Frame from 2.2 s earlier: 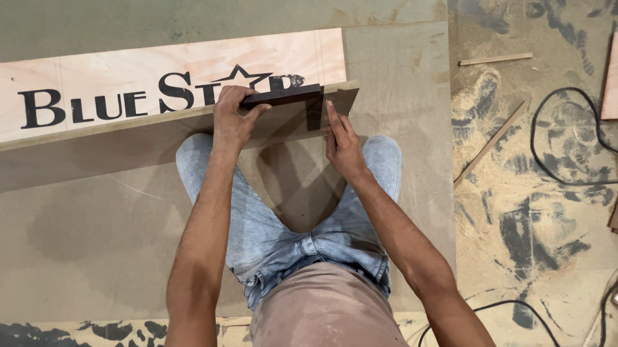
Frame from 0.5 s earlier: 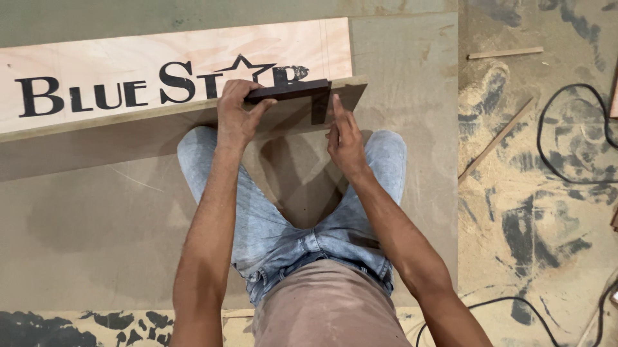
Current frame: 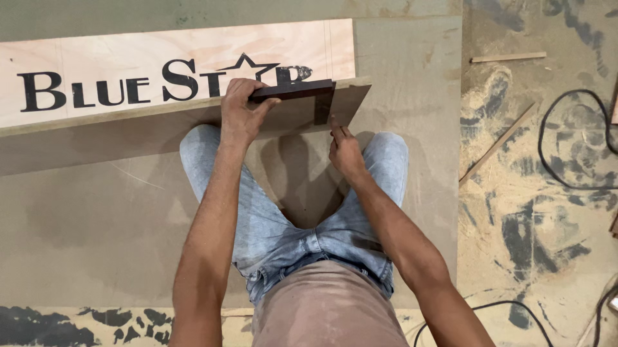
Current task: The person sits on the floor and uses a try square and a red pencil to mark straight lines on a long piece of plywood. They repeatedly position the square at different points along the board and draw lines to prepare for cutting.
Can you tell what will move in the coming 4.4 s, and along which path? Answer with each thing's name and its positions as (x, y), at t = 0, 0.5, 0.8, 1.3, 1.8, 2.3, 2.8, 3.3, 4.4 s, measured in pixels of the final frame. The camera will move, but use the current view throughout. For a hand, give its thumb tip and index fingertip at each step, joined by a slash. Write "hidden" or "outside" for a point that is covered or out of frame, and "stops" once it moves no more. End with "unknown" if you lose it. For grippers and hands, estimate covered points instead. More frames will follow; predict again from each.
dark metal try square: (311, 93) (305, 92) (307, 96) (383, 81) (510, 77) (460, 71) (330, 87) (242, 113) (204, 116)
red pencil: (335, 126) (380, 92) (386, 113) (397, 145) (479, 159) (453, 148) (358, 150) (270, 159) (251, 140)
long brown board: (180, 126) (180, 126) (180, 126) (181, 114) (236, 130) (260, 141) (254, 124) (232, 117) (232, 117)
left hand: (279, 102)/(264, 89) (270, 96)/(256, 86) (257, 81)/(251, 83) (197, 101)/(187, 90) (356, 109)/(356, 105) (300, 123)/(299, 103) (205, 123)/(189, 112) (178, 137)/(146, 95) (174, 125)/(149, 113)
right hand: (337, 140)/(333, 115) (371, 98)/(375, 85) (323, 135)/(320, 144) (381, 130)/(376, 147) (467, 135)/(451, 148) (440, 122)/(430, 140) (343, 142)/(341, 153) (254, 147)/(261, 165) (256, 149)/(250, 127)

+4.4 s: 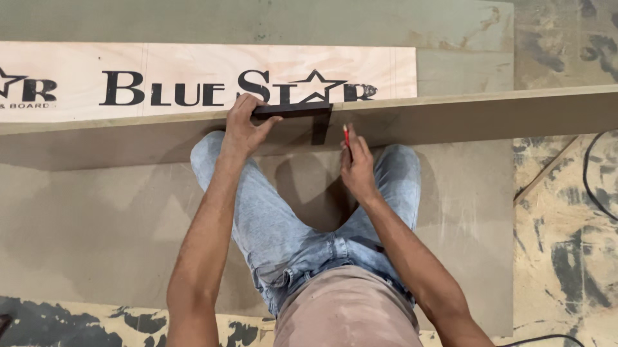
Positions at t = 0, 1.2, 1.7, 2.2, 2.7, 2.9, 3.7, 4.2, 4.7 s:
red pencil: (347, 139) (339, 128) (339, 124) (341, 128) (342, 129) (341, 128) (340, 131) (341, 125) (335, 147)
right hand: (348, 149)/(349, 126) (336, 134)/(340, 111) (336, 133)/(338, 109) (337, 135)/(341, 112) (338, 135)/(341, 112) (337, 135)/(340, 111) (337, 137)/(338, 113) (337, 131)/(340, 107) (335, 150)/(332, 136)

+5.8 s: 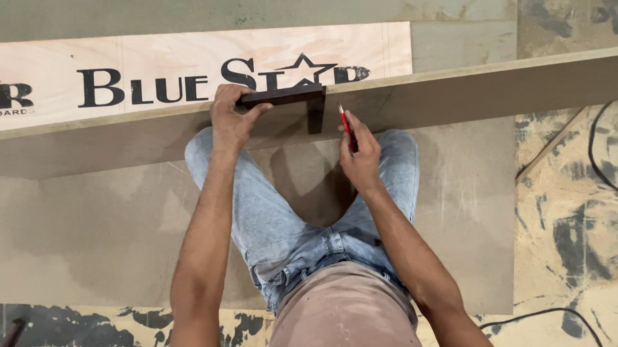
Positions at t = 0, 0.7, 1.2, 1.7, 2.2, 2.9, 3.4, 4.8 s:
dark metal try square: (303, 96) (305, 95) (306, 95) (306, 96) (306, 95) (307, 95) (299, 95) (325, 89)
red pencil: (346, 124) (342, 121) (339, 119) (337, 120) (337, 118) (332, 131) (360, 118) (352, 156)
long brown board: (326, 108) (326, 108) (326, 108) (326, 108) (326, 108) (326, 108) (326, 108) (269, 132)
left hand: (271, 107)/(251, 97) (273, 106)/(254, 97) (275, 106)/(254, 98) (274, 105)/(254, 98) (274, 104)/(253, 96) (274, 106)/(255, 98) (264, 101)/(244, 94) (272, 114)/(273, 109)
right hand: (347, 134)/(348, 111) (341, 131)/(340, 104) (338, 128)/(336, 102) (336, 129)/(334, 103) (335, 127)/(335, 101) (333, 140)/(330, 118) (356, 123)/(358, 117) (330, 145)/(335, 160)

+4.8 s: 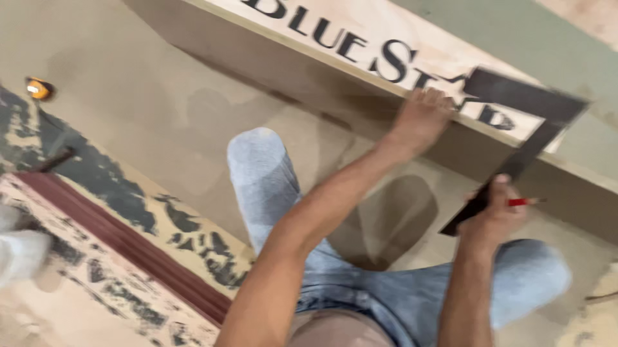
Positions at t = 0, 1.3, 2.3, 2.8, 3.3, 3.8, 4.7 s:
dark metal try square: (541, 127) outside outside outside outside outside outside
red pencil: (519, 202) hidden outside outside outside outside outside
long brown board: (425, 130) (345, 41) (302, 14) (304, 27) stops
left hand: (443, 116)/(446, 112) outside outside outside outside outside outside
right hand: (501, 179)/(489, 195) outside outside outside outside outside outside

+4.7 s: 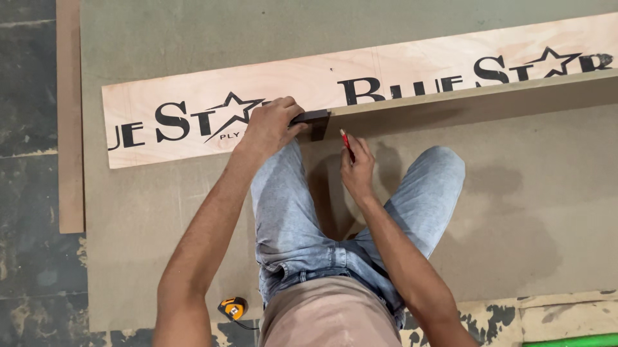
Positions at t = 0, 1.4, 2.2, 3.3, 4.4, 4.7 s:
right hand: (347, 149)/(345, 133) (339, 143)/(339, 126) (337, 142)/(337, 124) (340, 147)/(334, 133) (342, 157)/(342, 138) (337, 153)/(336, 134)

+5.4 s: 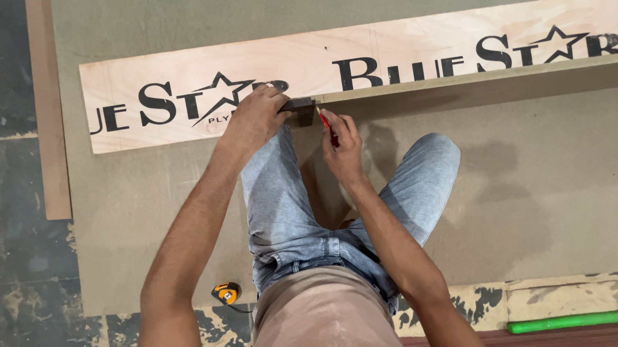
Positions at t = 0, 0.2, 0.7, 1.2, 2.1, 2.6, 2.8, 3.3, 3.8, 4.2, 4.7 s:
dark metal try square: (302, 107) (303, 107) (302, 108) (301, 109) (301, 108) (296, 118) (303, 119) (361, 111) (478, 192) (453, 198) (444, 190)
red pencil: (326, 124) (326, 126) (328, 124) (325, 132) (352, 101) (351, 140) (349, 142) (396, 157) (472, 215) (480, 181) (492, 123)
long brown board: (459, 89) (459, 89) (459, 89) (459, 89) (459, 89) (459, 89) (459, 89) (459, 89) (447, 85) (430, 80) (430, 73)
left hand: (289, 115)/(284, 103) (289, 116)/(284, 105) (288, 116)/(285, 103) (288, 117)/(285, 105) (287, 117)/(283, 105) (281, 126)/(276, 114) (289, 126)/(283, 116) (288, 77)/(290, 63) (289, 85)/(287, 82) (287, 68)/(289, 72) (284, 55)/(289, 63)
right hand: (328, 131)/(324, 110) (326, 130)/(323, 112) (329, 130)/(326, 111) (325, 135)/(321, 119) (351, 106)/(353, 91) (351, 145)/(352, 137) (348, 144)/(349, 137) (376, 145)/(384, 165) (474, 199)/(459, 207) (446, 213)/(434, 224) (489, 108)/(489, 101)

